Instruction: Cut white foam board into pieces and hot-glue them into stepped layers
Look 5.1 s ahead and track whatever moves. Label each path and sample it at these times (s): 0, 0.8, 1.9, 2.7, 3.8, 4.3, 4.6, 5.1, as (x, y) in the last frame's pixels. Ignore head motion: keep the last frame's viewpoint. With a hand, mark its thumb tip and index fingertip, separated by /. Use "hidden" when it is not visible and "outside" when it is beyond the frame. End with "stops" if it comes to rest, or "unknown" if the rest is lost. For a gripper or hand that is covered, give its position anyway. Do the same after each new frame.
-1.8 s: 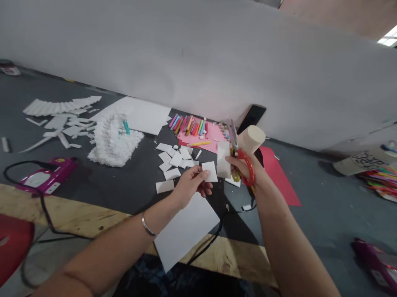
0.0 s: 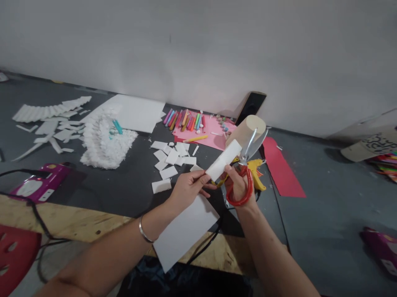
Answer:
red and yellow scissors: (243, 165) (242, 166) hidden (240, 180) (233, 180) (237, 169) (238, 166) (232, 169)
small white foam rectangle: (213, 172) (213, 173) (210, 170) (204, 160) (203, 161) hidden hidden hidden
white foam strip: (224, 160) (223, 161) (220, 161) (213, 153) (211, 154) (207, 162) (220, 170) (215, 176)
left hand: (213, 176)/(213, 180) (212, 178)/(215, 178) (210, 174)/(210, 177) (203, 165)/(201, 167) (203, 165)/(200, 166) (207, 167)/(202, 169) (216, 177)/(211, 176) (212, 178)/(208, 177)

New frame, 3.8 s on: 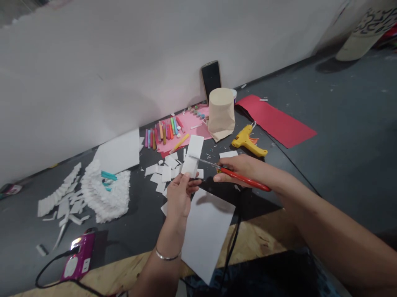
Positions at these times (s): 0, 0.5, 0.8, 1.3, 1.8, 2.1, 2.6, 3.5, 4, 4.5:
red and yellow scissors: (225, 170) (222, 158) (219, 156) (216, 162) (219, 158) (218, 157) (208, 177) (208, 178) (209, 178) (212, 169)
white foam strip: (193, 156) (193, 166) (205, 170) (205, 177) (204, 177) (204, 176) (172, 165) (173, 167) (176, 167) (180, 166)
left hand: (191, 172)/(192, 172) (194, 173)/(194, 174) (205, 178)/(204, 178) (204, 180)/(201, 180) (204, 180)/(202, 179) (203, 179)/(200, 180) (173, 170)/(172, 175) (174, 170)/(174, 174) (179, 170)/(178, 176) (182, 170)/(183, 174)
right hand: (212, 181)/(224, 177) (210, 171)/(216, 164) (209, 171)/(210, 158) (206, 178)/(206, 161) (206, 174)/(207, 159) (205, 171)/(207, 159) (199, 193)/(202, 172) (197, 193)/(203, 176) (197, 192)/(204, 175) (201, 176)/(207, 169)

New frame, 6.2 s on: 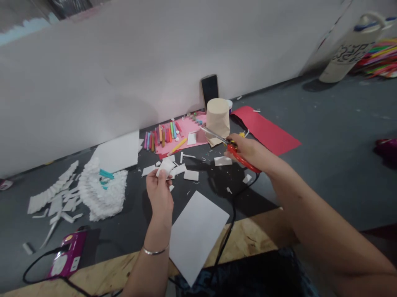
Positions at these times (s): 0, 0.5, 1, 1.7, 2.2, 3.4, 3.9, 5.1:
red and yellow scissors: (231, 147) (216, 157) (222, 151) (220, 153) (221, 155) (223, 156) (225, 154) (228, 154)
small white foam rectangle: hidden hidden (159, 170) (197, 162) (198, 163) hidden hidden hidden
white foam rectangle: (223, 161) (216, 162) (211, 161) (202, 162) (202, 162) (205, 159) (203, 162) (206, 159)
left hand: (165, 168)/(159, 170) (163, 168)/(159, 170) (158, 166)/(153, 169) (197, 162)/(195, 163) (198, 164)/(197, 164) (196, 165)/(199, 161) (199, 166)/(198, 165) (203, 166)/(200, 161)
right hand: (227, 153)/(226, 145) (221, 158)/(219, 153) (213, 157)/(216, 159) (206, 165)/(210, 154) (205, 168)/(209, 155) (210, 162)/(212, 154) (209, 161)/(214, 152) (213, 155)/(216, 150)

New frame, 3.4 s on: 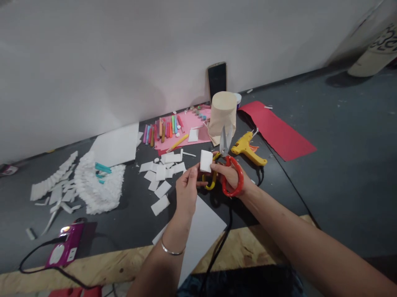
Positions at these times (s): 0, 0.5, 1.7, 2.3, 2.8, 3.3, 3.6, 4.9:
white foam rectangle: (206, 161) (204, 164) (207, 161) (206, 162) (204, 165) (203, 166) (203, 165) (199, 166)
left hand: (195, 167)/(199, 162) (199, 169)/(198, 166) (202, 169)/(200, 163) (202, 169)/(200, 166) (200, 168)/(196, 157) (201, 168)/(197, 162) (201, 168)/(199, 163) (201, 171)/(198, 171)
right hand: (210, 165)/(214, 155) (210, 164)/(216, 153) (214, 158)/(219, 151) (214, 160)/(221, 151) (210, 167)/(219, 153) (211, 167)/(218, 153) (211, 167)/(218, 153) (205, 173)/(213, 159)

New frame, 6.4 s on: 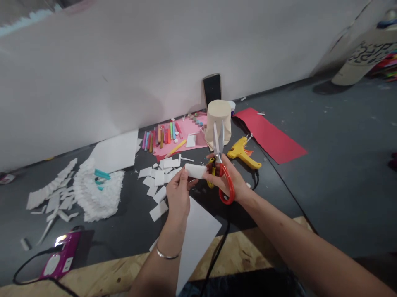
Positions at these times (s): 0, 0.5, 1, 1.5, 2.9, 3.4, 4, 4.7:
red and yellow scissors: (219, 164) (221, 162) (223, 162) (224, 162) (226, 161) (225, 160) (221, 165) (215, 178)
white foam rectangle: (195, 171) (196, 170) (198, 169) (200, 169) (202, 170) (201, 170) (189, 164) (184, 164)
left hand: (186, 170)/(188, 167) (190, 170)/(190, 168) (190, 171)/(189, 167) (193, 172)/(191, 169) (199, 173)/(194, 174) (199, 174)/(195, 169) (185, 170)/(184, 172) (182, 169)/(182, 173)
right hand: (203, 178)/(209, 160) (205, 173)/(210, 157) (205, 173)/(211, 156) (207, 169)/(213, 155) (210, 166)/(215, 154) (209, 166)/(214, 154) (208, 178)/(213, 160) (204, 189)/(210, 176)

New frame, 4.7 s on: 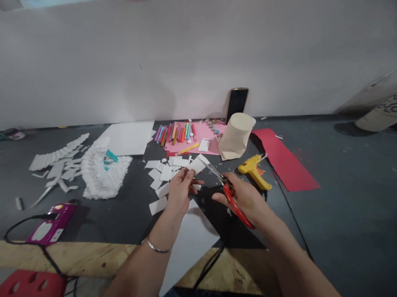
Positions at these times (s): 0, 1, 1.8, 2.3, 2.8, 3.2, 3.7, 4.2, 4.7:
red and yellow scissors: (225, 186) (223, 186) (234, 164) (201, 142) (214, 140) (244, 169) stops
small white foam rectangle: (197, 166) (196, 166) (187, 164) (186, 166) (187, 166) (201, 168) (207, 171) hidden hidden
white foam rectangle: (198, 164) (198, 164) (187, 164) (186, 166) (187, 166) (201, 168) (207, 171) hidden hidden
short white foam piece: (204, 145) (204, 145) (204, 145) (203, 146) (202, 147) (222, 172) (218, 173) stops
left hand: (196, 169)/(193, 173) (196, 168)/(193, 172) (187, 169)/(181, 170) (185, 170)/(183, 172) (187, 170)/(184, 170) (199, 172)/(195, 164) (202, 172)/(202, 168) (213, 178)/(211, 171) (210, 182)/(215, 173)
right hand: (213, 194)/(220, 183) (212, 189)/(219, 185) (222, 166)/(226, 157) (200, 146)/(204, 138) (205, 143)/(211, 137) (231, 172)/(235, 163) (228, 174)/(233, 167) (229, 177)/(233, 166) (233, 170)/(234, 167)

